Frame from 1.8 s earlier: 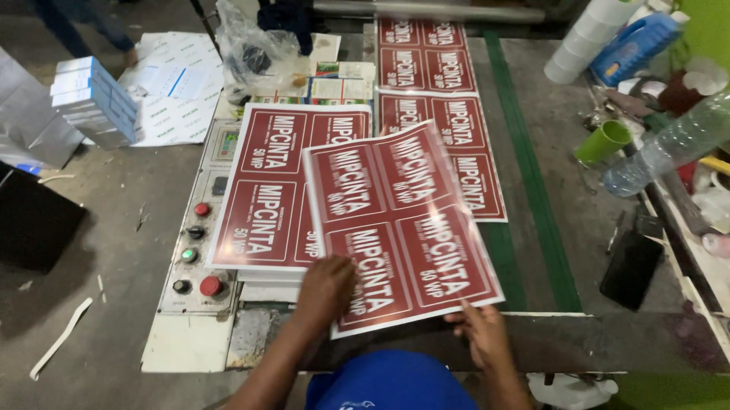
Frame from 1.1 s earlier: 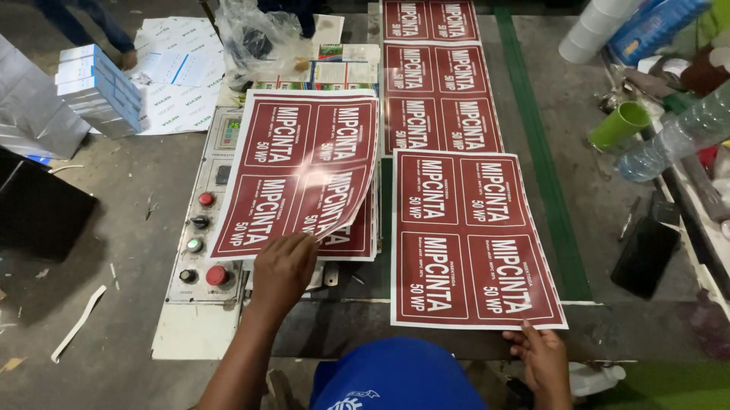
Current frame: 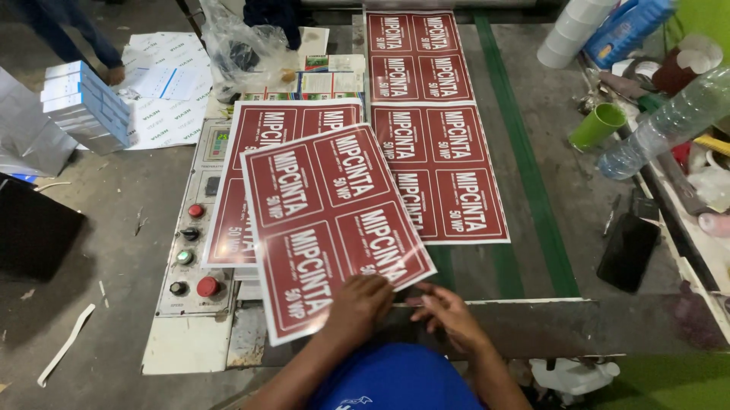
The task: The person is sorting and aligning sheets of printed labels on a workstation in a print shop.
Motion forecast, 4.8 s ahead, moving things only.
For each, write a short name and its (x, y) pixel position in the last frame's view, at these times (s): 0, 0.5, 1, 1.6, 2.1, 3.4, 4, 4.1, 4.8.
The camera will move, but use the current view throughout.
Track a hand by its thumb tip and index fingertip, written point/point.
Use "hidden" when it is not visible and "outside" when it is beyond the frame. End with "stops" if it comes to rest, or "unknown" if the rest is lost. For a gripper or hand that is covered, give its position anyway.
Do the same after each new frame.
red printed label sheet: (333, 225) (389, 230) (452, 233) (443, 215) (415, 29) stops
red printed label sheet: (271, 130) (271, 130) (291, 183) (302, 196) (323, 218) (458, 243) (438, 201) (438, 196) (403, 35)
red printed label sheet: hidden hidden hidden (277, 120) (277, 120) (275, 193) (281, 202) (281, 202) (351, 227)
left hand: (391, 300)/(389, 288) (350, 269)/(347, 261) (310, 271)/(308, 261) (322, 263)/(319, 258) (366, 290)/(366, 278) (315, 259)/(311, 250) (319, 264)/(317, 256) (317, 266)/(315, 256) (384, 298)/(382, 280)
right hand: (429, 296)/(421, 287) (472, 296)/(467, 291) (524, 313)/(520, 310) (503, 289)/(499, 284) (449, 295)/(445, 284) (519, 327)/(521, 315) (489, 267)/(484, 267) (489, 270)/(486, 267) (434, 289)/(430, 277)

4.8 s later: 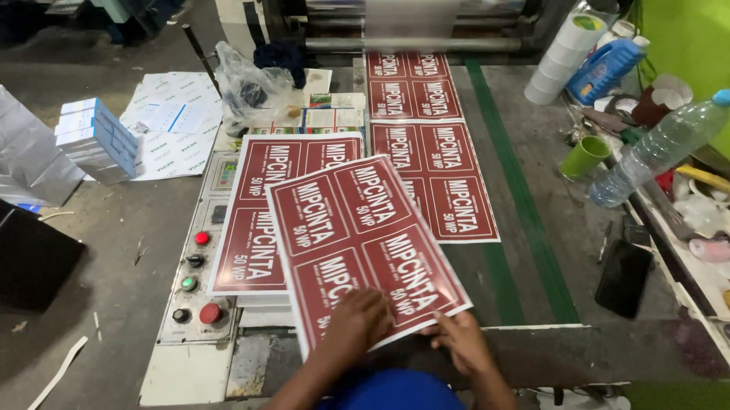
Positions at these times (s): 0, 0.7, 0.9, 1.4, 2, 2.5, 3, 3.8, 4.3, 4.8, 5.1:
red printed label sheet: (359, 248) (467, 256) (459, 259) (447, 228) (451, 67) stops
red printed label sheet: (265, 188) (303, 209) (306, 208) (307, 216) (316, 240) (358, 247) (457, 267) (435, 72) stops
red printed label sheet: hidden hidden hidden hidden (230, 202) (230, 202) (291, 216) (335, 237) (394, 255) (466, 250) (479, 259)
red printed label sheet: hidden hidden hidden hidden hidden hidden hidden (301, 150) (301, 150) (300, 210) (306, 208)
left hand: (389, 321)/(387, 303) (320, 289)/(320, 281) (327, 286)/(321, 271) (318, 295)/(319, 284) (379, 316)/(376, 306) (348, 290)/(348, 282) (326, 293)/(326, 279) (350, 292)/(349, 279) (416, 329)/(413, 304) (333, 300)/(324, 277) (324, 283)/(322, 276)
right hand: (438, 313)/(434, 301) (530, 345)/(526, 339) (523, 346)/(520, 343) (497, 302)/(494, 299) (404, 314)/(398, 306) (472, 328)/(470, 324) (520, 343)/(518, 339) (482, 299)/(477, 295) (433, 313)/(425, 310) (512, 327)/(509, 323) (527, 344)/(524, 341)

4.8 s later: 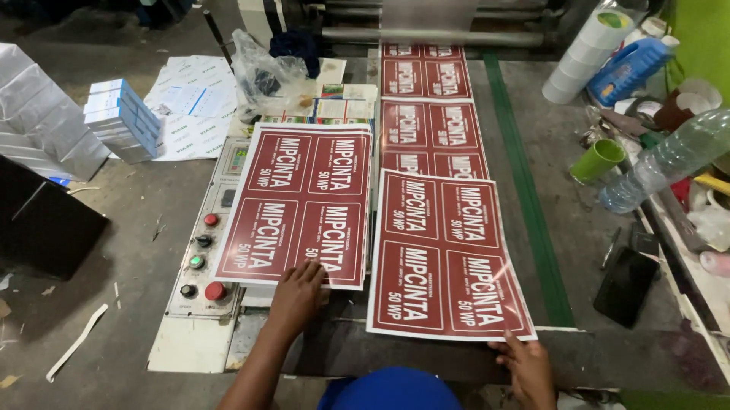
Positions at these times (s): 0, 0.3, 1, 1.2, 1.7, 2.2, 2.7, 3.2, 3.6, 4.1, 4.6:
red printed label sheet: (443, 248) (454, 258) (424, 111) stops
red printed label sheet: (300, 200) (305, 198) (308, 213) (318, 225) (359, 252) (400, 256) (440, 259) (438, 227) (417, 84) stops
red printed label sheet: hidden hidden (298, 137) (298, 137) (298, 137) (287, 200) (291, 196) (309, 205) (345, 230) (409, 236) (456, 252)
red printed label sheet: hidden hidden hidden hidden hidden hidden hidden (302, 139) (302, 139) (302, 139) (305, 193)
left hand: (329, 290)/(321, 267) (320, 273)/(319, 266) (329, 277)/(327, 267) (355, 293)/(354, 285) (397, 314)/(393, 301) (326, 286)/(322, 267) (318, 264)/(316, 255) (330, 275)/(328, 269) (385, 308)/(384, 299) (352, 287)/(353, 274) (316, 277)/(317, 265)
right hand: (507, 330)/(504, 325) (521, 348)/(519, 344) (496, 309)/(494, 307) (473, 318)/(469, 310) (435, 312)/(430, 305) unknown

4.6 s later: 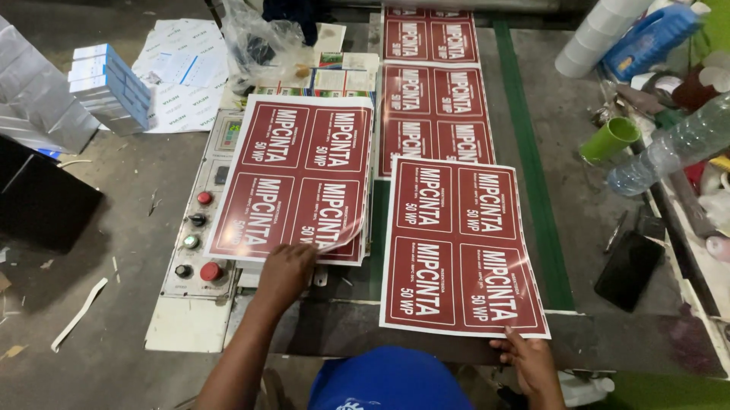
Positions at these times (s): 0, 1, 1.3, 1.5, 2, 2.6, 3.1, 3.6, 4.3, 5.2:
red printed label sheet: (459, 241) (430, 177) stops
red printed label sheet: (297, 177) (302, 194) (343, 221) (363, 228) (447, 235) (441, 240) (439, 44) stops
red printed label sheet: hidden (260, 165) (260, 165) (260, 165) (294, 174) (299, 177) (297, 187) (341, 229) (440, 235) (437, 213)
red printed label sheet: hidden hidden hidden hidden hidden hidden (297, 106) (297, 106) (290, 176) (300, 191)
left hand: (313, 259)/(313, 247) (336, 267)/(335, 257) (401, 297)/(397, 285) (390, 295)/(387, 281) (318, 268)/(312, 246) (321, 251)/(317, 246) (326, 259)/(324, 253) (405, 308)/(401, 294) (321, 267)/(315, 246) (325, 252)/(322, 249)
right hand: (510, 328)/(509, 322) (474, 300)/(466, 295) (419, 295)/(411, 288) (427, 298)/(423, 292) (503, 318)/(502, 313) (494, 327)/(492, 323) (489, 292)/(485, 288) (419, 301)/(410, 301) (506, 315)/(508, 309) (484, 281)/(484, 278)

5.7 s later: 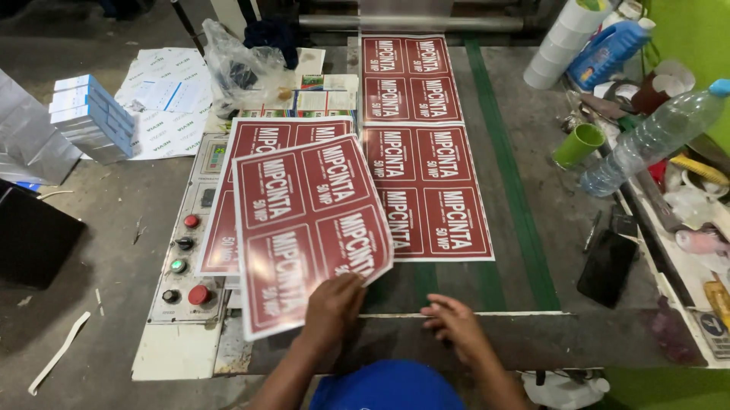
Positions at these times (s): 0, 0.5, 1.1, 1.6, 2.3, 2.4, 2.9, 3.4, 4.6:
red printed label sheet: (313, 228) (392, 249) (464, 243) (434, 234) (391, 53) stops
red printed label sheet: (262, 137) (262, 137) (337, 203) (284, 200) (278, 206) (292, 217) (365, 230) (444, 241) (403, 61)
red printed label sheet: hidden hidden hidden hidden (234, 175) (234, 175) (234, 175) (282, 187) (324, 242)
left hand: (361, 289)/(360, 278) (406, 314)/(401, 295) (339, 286)/(323, 256) (317, 263)/(313, 256) (363, 289)/(361, 279) (378, 297)/(377, 287) (338, 274)/(333, 263) (316, 270)/(315, 260) (397, 303)/(397, 292)
right hand: (438, 304)/(434, 296) (437, 303)/(432, 296) (508, 308)/(502, 303) (499, 304)/(494, 302) (427, 293)/(421, 285) (406, 296)/(399, 285) (455, 298)/(451, 290) (520, 321)/(517, 316) (417, 299)/(410, 291)

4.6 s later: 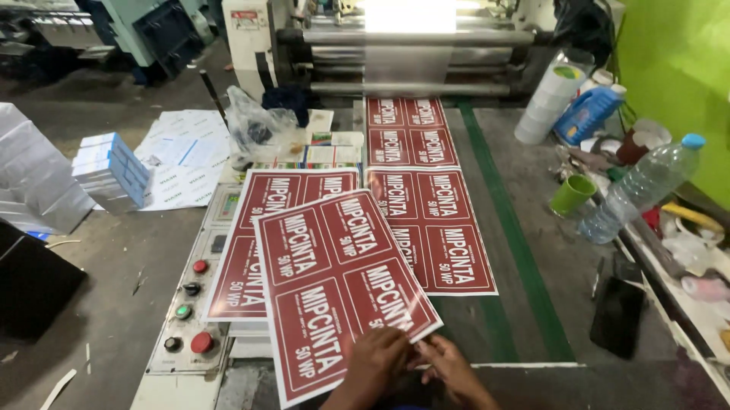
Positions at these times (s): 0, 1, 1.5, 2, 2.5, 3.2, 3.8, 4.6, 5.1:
red printed label sheet: (340, 282) (447, 292) (426, 266) (409, 117) stops
red printed label sheet: (253, 211) (288, 238) (293, 237) (312, 253) (367, 274) (455, 285) (438, 258) (432, 194) (432, 194)
red printed label sheet: hidden hidden hidden (288, 179) (288, 179) (299, 234) (301, 244) (364, 276) (438, 280)
red printed label sheet: hidden hidden hidden hidden hidden hidden hidden (268, 219) (294, 233)
left hand: (405, 349)/(404, 338) (309, 320)/(310, 311) (316, 302)/(312, 297) (347, 326)/(345, 317) (383, 339)/(379, 323) (315, 305)/(314, 299) (322, 304)/(318, 298) (394, 342)/(391, 326) (325, 320)/(322, 295)
right hand: (424, 347)/(416, 338) (525, 378)/(526, 367) (497, 348)/(493, 344) (464, 335)/(461, 327) (439, 343)/(434, 338) (522, 375)/(518, 372) (487, 333)/(484, 334) (434, 342)/(428, 335) (503, 355)/(501, 352)

